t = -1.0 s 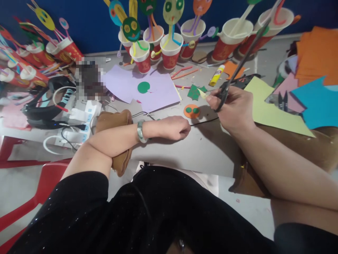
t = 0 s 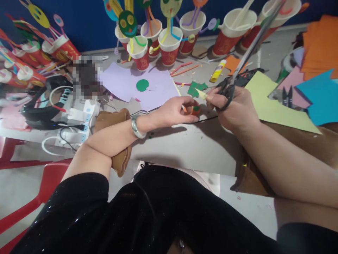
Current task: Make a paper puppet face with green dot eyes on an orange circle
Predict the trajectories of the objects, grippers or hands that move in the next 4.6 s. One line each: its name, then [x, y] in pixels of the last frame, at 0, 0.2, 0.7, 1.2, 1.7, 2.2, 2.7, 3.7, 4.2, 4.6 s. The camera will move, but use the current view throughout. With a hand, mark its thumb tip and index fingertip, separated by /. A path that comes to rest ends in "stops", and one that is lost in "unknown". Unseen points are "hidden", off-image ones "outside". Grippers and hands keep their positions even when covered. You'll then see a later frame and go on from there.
black-handled scissors: [236, 74] [235, 71] [229, 78] [223, 83] [218, 88] [225, 80] [225, 83] [199, 105] stops
small pale yellow paper piece: [202, 95] [200, 97] [199, 104] [199, 107] [196, 107] [196, 98] [199, 99] [192, 79] [194, 83] [196, 84]
left hand: [196, 119]/[196, 111] [207, 107]/[198, 103] [197, 105]/[193, 105] [198, 112]/[194, 110] [193, 111]/[191, 112] [199, 101]/[192, 100] [210, 100]/[195, 101] [199, 70]/[183, 85] [204, 75]/[186, 89] [204, 78]/[189, 91]
right hand: [202, 94]/[211, 100] [201, 98]/[208, 103] [200, 105]/[205, 108] [199, 107]/[203, 108] [198, 110]/[202, 109] [196, 102]/[203, 106] [194, 107]/[204, 109] [183, 124]/[197, 120] [185, 123]/[199, 122] [186, 120]/[199, 122]

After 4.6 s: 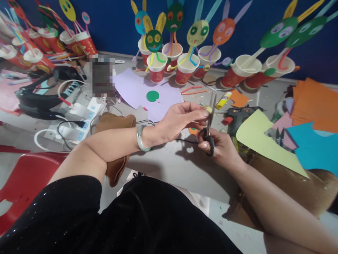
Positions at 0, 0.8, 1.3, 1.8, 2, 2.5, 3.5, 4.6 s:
left hand: [218, 107]/[200, 114] [224, 107]/[201, 114] [220, 106]/[200, 114] [220, 109]/[200, 115] [220, 109]/[201, 115] [220, 112]/[201, 116] [218, 116]/[201, 117] [213, 121]/[200, 118]
right hand: [195, 142]/[202, 143] [198, 145]/[204, 145] [196, 143]/[202, 144] [196, 144]/[203, 144] [196, 143]/[204, 144] [197, 144]/[204, 145] [198, 145]/[205, 146] [198, 150]/[208, 147]

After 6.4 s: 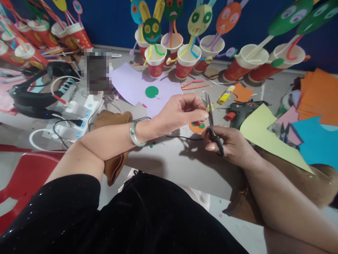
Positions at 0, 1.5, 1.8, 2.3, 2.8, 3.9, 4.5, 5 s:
right hand: [200, 146]/[211, 144] [200, 146]/[210, 144] [202, 148]/[209, 144] [199, 145]/[210, 144] [197, 144]/[210, 144] stops

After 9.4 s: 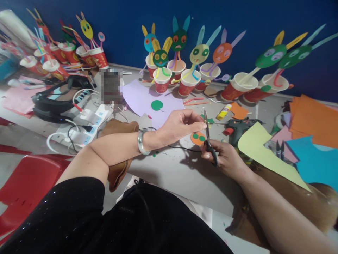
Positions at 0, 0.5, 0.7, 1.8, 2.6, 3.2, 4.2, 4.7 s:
left hand: [214, 126]/[200, 125] [214, 125]/[199, 124] [213, 125]/[199, 124] [214, 125]/[199, 124] [210, 125]/[199, 123] [207, 125]/[199, 124] [209, 125]/[198, 124] [210, 126]/[198, 124]

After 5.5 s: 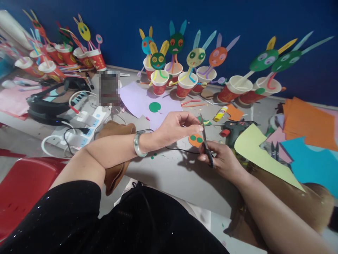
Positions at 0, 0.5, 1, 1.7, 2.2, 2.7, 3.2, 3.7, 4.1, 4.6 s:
black-handled scissors: [205, 141] [205, 141] [205, 142] [205, 141] [204, 141] [214, 138] [261, 138] [258, 141] [255, 145] [255, 145]
small pale yellow paper piece: [201, 126] [201, 126] [201, 126] [200, 127] [199, 127] [199, 124] [200, 128] [202, 135] [203, 141] [203, 140]
left hand: [211, 130]/[197, 128] [207, 128]/[197, 127] [203, 128]/[196, 128] [203, 127]/[196, 128] [203, 128]/[195, 127] [200, 123]/[194, 124] [201, 128]/[197, 129] [207, 145]/[200, 141] [206, 142]/[201, 140] [202, 141]/[200, 143]

